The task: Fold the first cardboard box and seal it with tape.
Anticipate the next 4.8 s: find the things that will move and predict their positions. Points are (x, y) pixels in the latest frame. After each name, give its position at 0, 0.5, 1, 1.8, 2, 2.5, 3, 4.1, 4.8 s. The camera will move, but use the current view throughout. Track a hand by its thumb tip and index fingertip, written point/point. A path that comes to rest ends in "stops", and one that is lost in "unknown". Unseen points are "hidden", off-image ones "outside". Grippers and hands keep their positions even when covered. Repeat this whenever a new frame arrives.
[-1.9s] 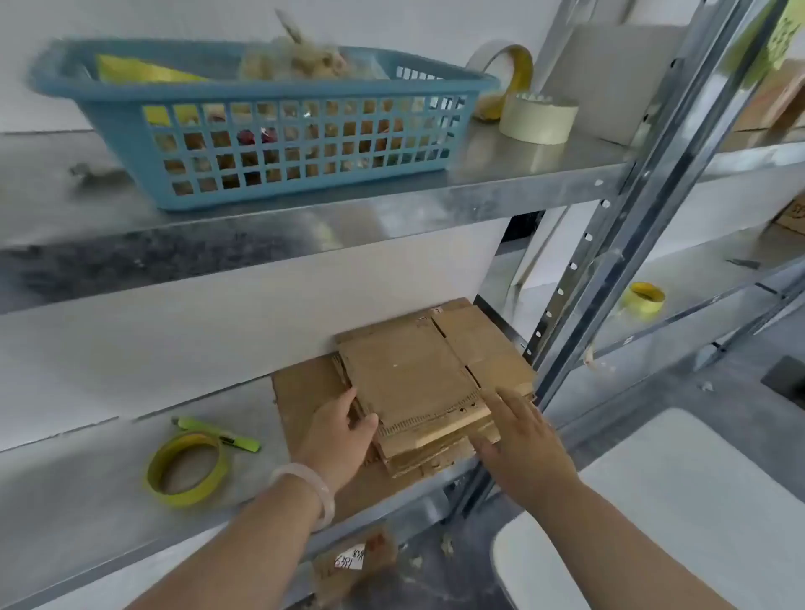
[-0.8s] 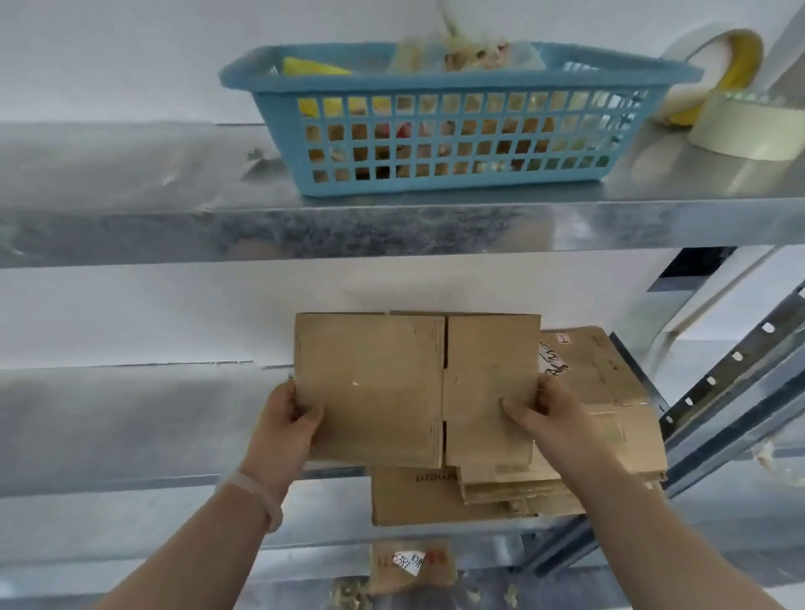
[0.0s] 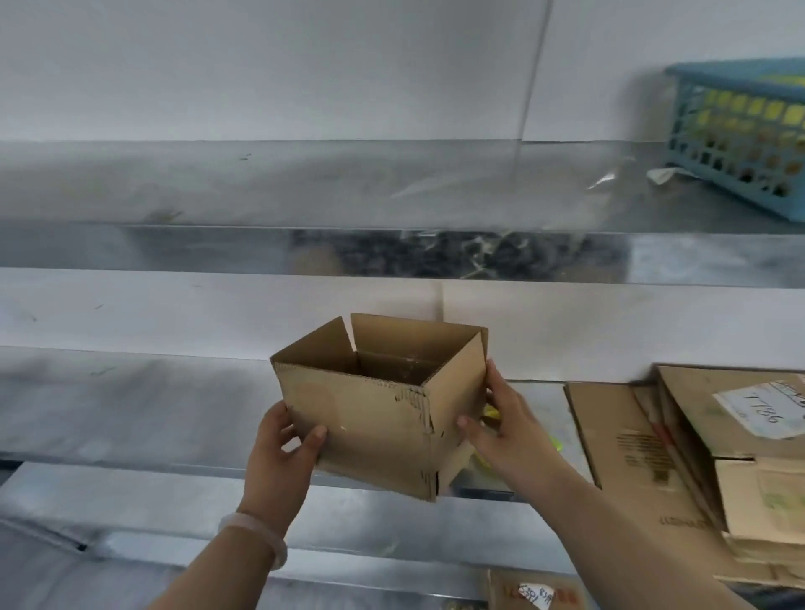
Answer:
small brown cardboard box: (382, 405) (357, 411) (350, 407) (358, 406) (361, 414) (397, 416) (376, 433) (393, 439) (377, 443)
yellow tape roll: (493, 421) (493, 421) (493, 421) (493, 421) (493, 421) (493, 421) (493, 421) (501, 439) (405, 403)
left hand: (324, 424)/(302, 398) (312, 451)/(296, 397) (300, 423)/(307, 389) (326, 404)/(286, 328) (326, 401)/(318, 355) (362, 411)/(361, 368) (338, 444)/(336, 396) (367, 436)/(379, 413) (384, 440)/(388, 403)
right hand: (453, 414)/(484, 355) (423, 400)/(418, 377) (411, 419)/(409, 384) (388, 424)/(434, 322) (394, 416)/(410, 349) (421, 443)/(440, 377) (399, 470)/(417, 405) (483, 460)/(482, 434) (404, 410)/(401, 396)

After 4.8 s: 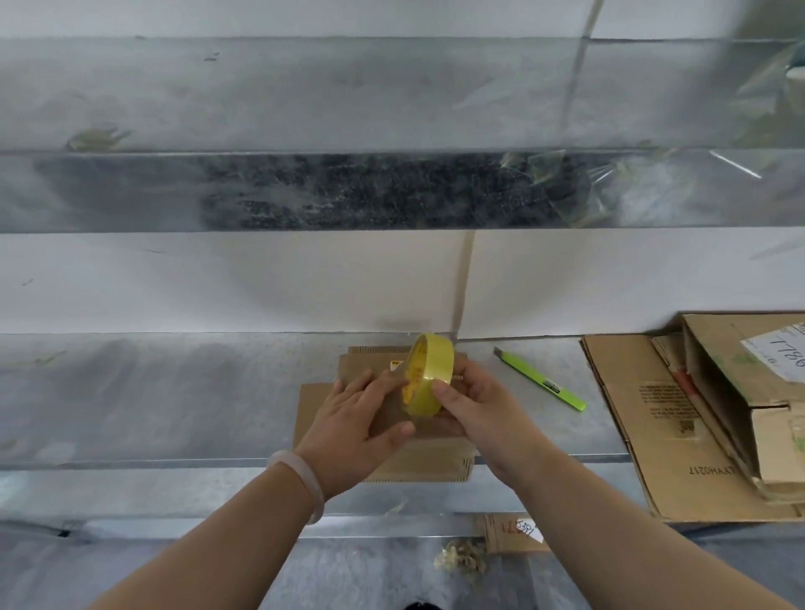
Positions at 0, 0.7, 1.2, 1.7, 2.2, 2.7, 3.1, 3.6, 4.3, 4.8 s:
yellow tape roll: (429, 375) (420, 368) (419, 354) (419, 358) (432, 369) (427, 369) (426, 376) (404, 365) (407, 365) (434, 363)
left hand: (411, 420)/(408, 376) (406, 404)/(400, 406) (409, 393)/(408, 401) (428, 388)/(405, 409) (430, 398)/(420, 399) (431, 402)/(417, 402) (441, 421)/(421, 411) (393, 387)/(358, 340) (374, 367)/(376, 356) (396, 366)/(396, 344)
right hand: (431, 384)/(424, 368) (422, 355)/(423, 327) (405, 386)/(437, 372) (438, 369)/(444, 371) (478, 339)/(474, 342) (438, 360)/(459, 379) (443, 385)/(447, 393) (440, 392)/(440, 390) (457, 366)/(458, 368) (522, 353)/(523, 352)

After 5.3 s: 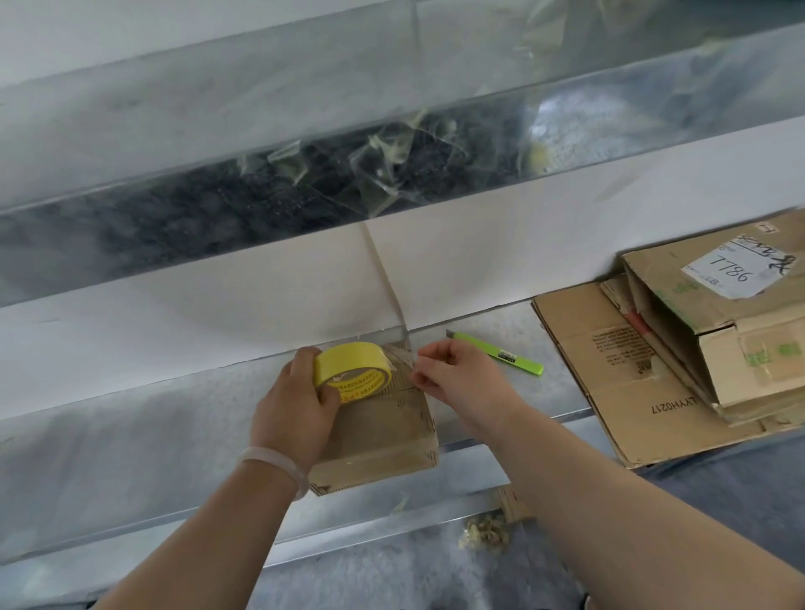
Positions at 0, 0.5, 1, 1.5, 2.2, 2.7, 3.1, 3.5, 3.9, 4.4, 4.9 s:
small brown cardboard box: (374, 428) (374, 428) (374, 428) (374, 428) (374, 428) (373, 427) (369, 425) (355, 431) (349, 423) stops
yellow tape roll: (353, 371) (349, 372) (336, 381) (358, 379) (362, 380) (361, 380) (361, 379) (351, 375) (282, 394) (247, 414) (224, 434)
left hand: (324, 384)/(322, 360) (320, 380)/(317, 358) (310, 378)/(311, 353) (322, 373)/(339, 348) (323, 375)/(336, 356) (324, 374)/(337, 355) (326, 371)/(341, 348) (339, 381)/(337, 359) (301, 392)/(301, 356) (272, 412)/(273, 372) (252, 422)/(263, 377)
right hand: (415, 360)/(418, 356) (405, 368)/(408, 366) (417, 362)/(417, 361) (457, 356)/(460, 353) (422, 388)/(442, 389) (437, 389)/(421, 396) (384, 411)/(410, 334) (376, 420)/(394, 341) (378, 418)/(391, 344) (380, 415)/(385, 354) (379, 416)/(384, 356)

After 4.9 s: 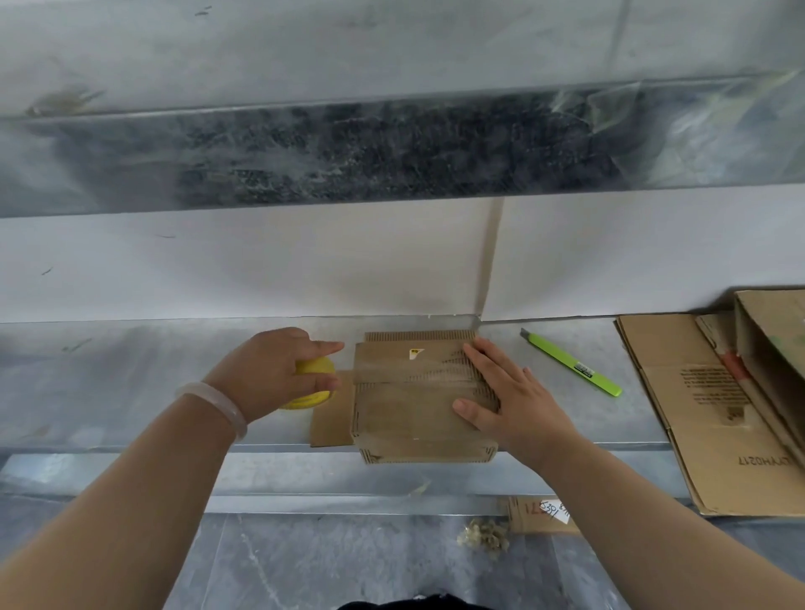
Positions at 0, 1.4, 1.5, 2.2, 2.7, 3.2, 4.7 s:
small brown cardboard box: (418, 397) (418, 396) (415, 396) (446, 400) (456, 405) stops
yellow tape roll: (306, 382) (317, 399) (317, 400) (334, 409) (348, 421) (342, 429) hidden
left hand: (338, 377)/(345, 335) (354, 371)/(348, 343) (353, 371)/(349, 343) (351, 399)/(357, 372) (371, 408)/(376, 390) (375, 415)/(361, 394) (375, 412)/(368, 408)
right hand: (457, 401)/(464, 342) (434, 400)/(423, 351) (413, 415)/(417, 358) (447, 437)/(449, 362) (461, 445)/(454, 370) (459, 445)/(461, 381) (434, 441)/(450, 390)

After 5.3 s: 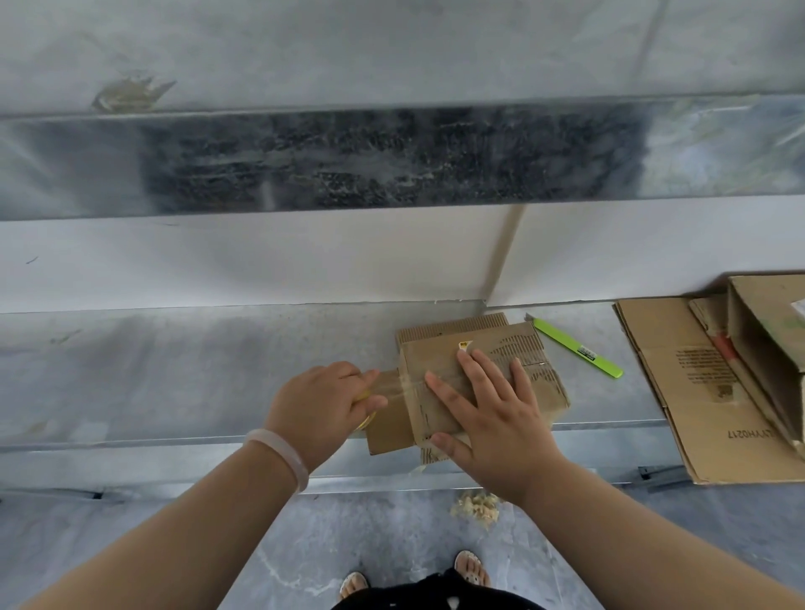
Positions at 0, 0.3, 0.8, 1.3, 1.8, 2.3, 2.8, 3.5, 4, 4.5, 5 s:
small brown cardboard box: (468, 387) (468, 387) (471, 384) (482, 384) (482, 384) (482, 384) (482, 384) (482, 384) (482, 384) (494, 383) (492, 381)
yellow tape roll: (362, 410) (359, 398) hidden hidden hidden hidden hidden hidden (316, 384) (318, 395) (318, 395)
green utility knife: (575, 347) (575, 347) (575, 347) (562, 350) (431, 407) (397, 407) (398, 407) (415, 391) (613, 339) (634, 368) (634, 368)
left hand: (382, 393)/(378, 366) (385, 393)/(379, 376) (391, 386)/(379, 403) (391, 387)/(384, 401) (387, 385)/(381, 394) (390, 385)/(386, 393) (392, 386)/(384, 394) (349, 355)/(348, 359) (358, 405)/(355, 410) (449, 389)/(416, 356) (467, 348)/(424, 359)
right hand: (434, 430)/(435, 378) (434, 428)/(435, 375) (453, 417)/(449, 363) (585, 365)/(581, 359) (445, 441)/(432, 387) (422, 452)/(409, 382) (429, 461)/(411, 383) (430, 419)/(423, 381) (618, 368)/(615, 335) (557, 363)/(563, 334) (514, 347)/(540, 346)

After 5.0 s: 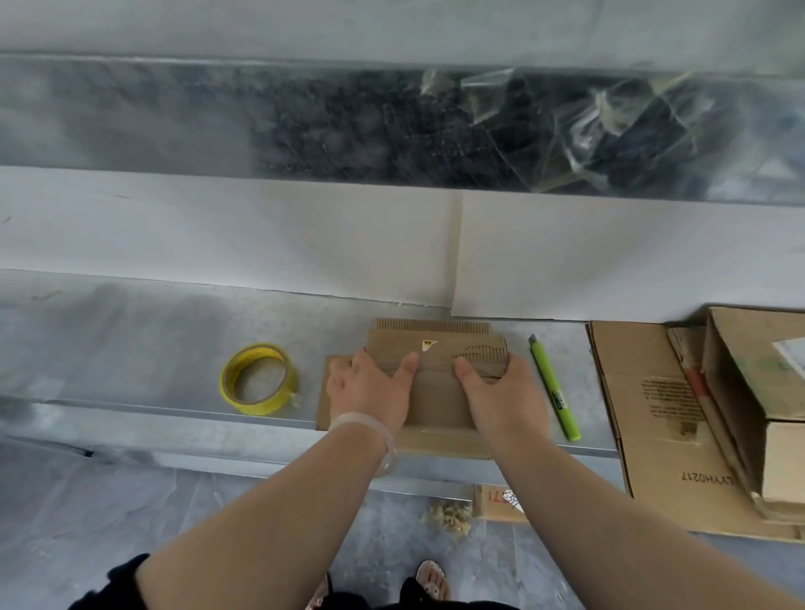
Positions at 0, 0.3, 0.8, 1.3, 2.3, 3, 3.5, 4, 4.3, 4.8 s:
small brown cardboard box: (435, 387) (434, 386) (433, 391) (444, 404) (410, 373) (405, 375) (404, 390) stops
yellow tape roll: (259, 380) (259, 380) (259, 380) (259, 380) (259, 380) (259, 380) (289, 333) (309, 344) (284, 340) (302, 353)
left hand: (411, 350)/(373, 357) (370, 353)/(375, 361) (376, 355)/(371, 353) (381, 399)/(351, 355) (377, 385)/(363, 328) (253, 440)/(256, 415) (273, 369)/(285, 357) (278, 366)/(299, 343) (290, 348)/(295, 334) (297, 360)/(285, 364)
right hand: (459, 355)/(494, 357) (498, 360)/(504, 348) (498, 373)/(492, 367) (496, 391)/(510, 337) (428, 379)/(412, 316) (416, 408)/(431, 323) (306, 362)/(330, 310) (365, 335)/(364, 348) (399, 329)/(406, 351) (470, 336)/(452, 360)

